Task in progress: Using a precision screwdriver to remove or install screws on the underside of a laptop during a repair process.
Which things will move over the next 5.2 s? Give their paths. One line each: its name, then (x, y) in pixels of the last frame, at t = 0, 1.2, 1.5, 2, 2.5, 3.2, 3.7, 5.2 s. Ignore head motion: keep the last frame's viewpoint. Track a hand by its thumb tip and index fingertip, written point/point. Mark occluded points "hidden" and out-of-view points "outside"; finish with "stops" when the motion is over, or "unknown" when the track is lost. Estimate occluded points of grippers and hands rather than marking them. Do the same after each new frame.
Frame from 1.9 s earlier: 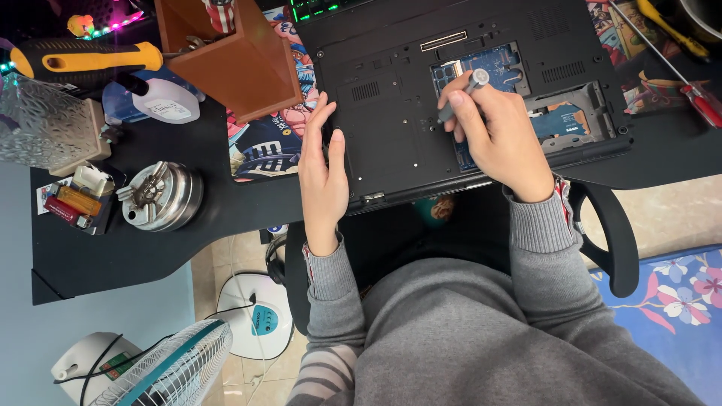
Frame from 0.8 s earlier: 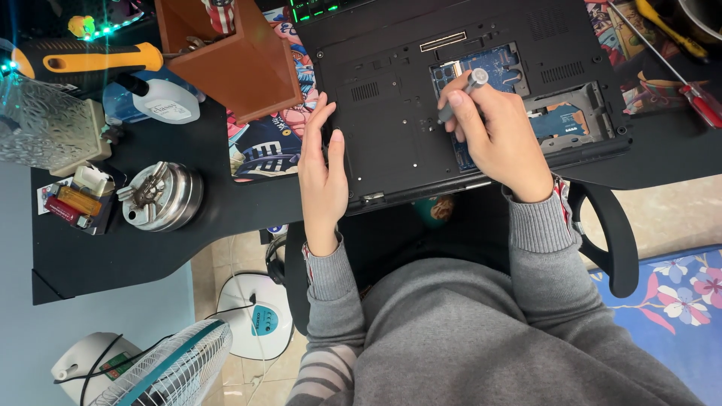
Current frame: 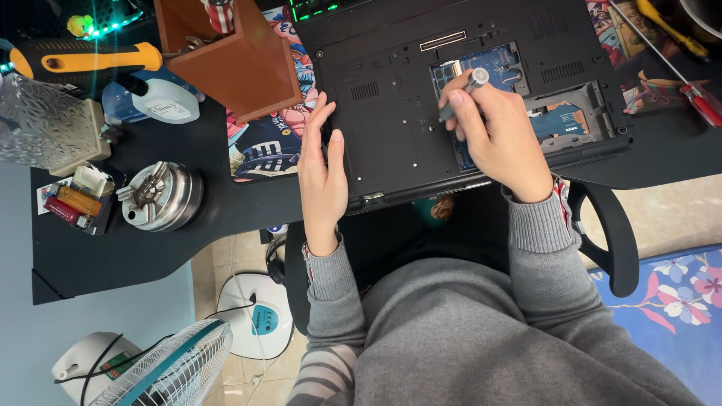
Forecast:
gray precision screwdriver: (464, 94) (464, 93) (463, 94) (464, 94) (463, 95) (464, 95) (464, 93) (473, 82)
right hand: (456, 93)/(445, 113) (457, 92)/(445, 111) (456, 93)/(444, 111) (456, 93)/(444, 114) (456, 94)/(444, 110) (457, 94)/(443, 111) (457, 91)/(438, 104) (470, 74)/(452, 95)

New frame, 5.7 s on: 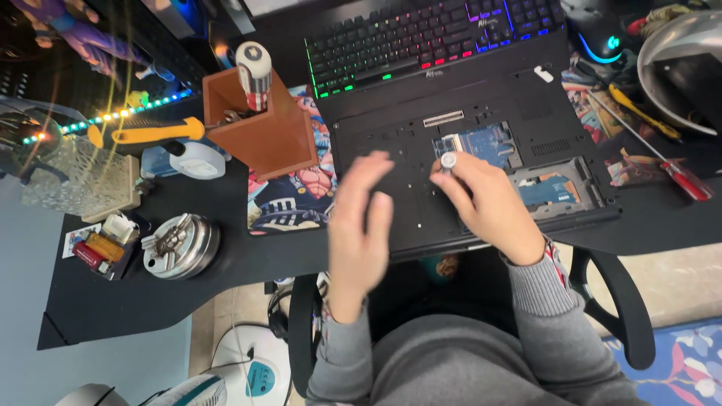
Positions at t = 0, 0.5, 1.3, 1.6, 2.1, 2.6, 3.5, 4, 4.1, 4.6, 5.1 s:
left hand: (382, 194)/(393, 162) (381, 209)/(432, 187) (341, 180)/(338, 159) (343, 178)/(338, 154) (343, 175)/(338, 153) (343, 176)/(337, 153) (344, 180)/(339, 156) (345, 183)/(340, 159) stops

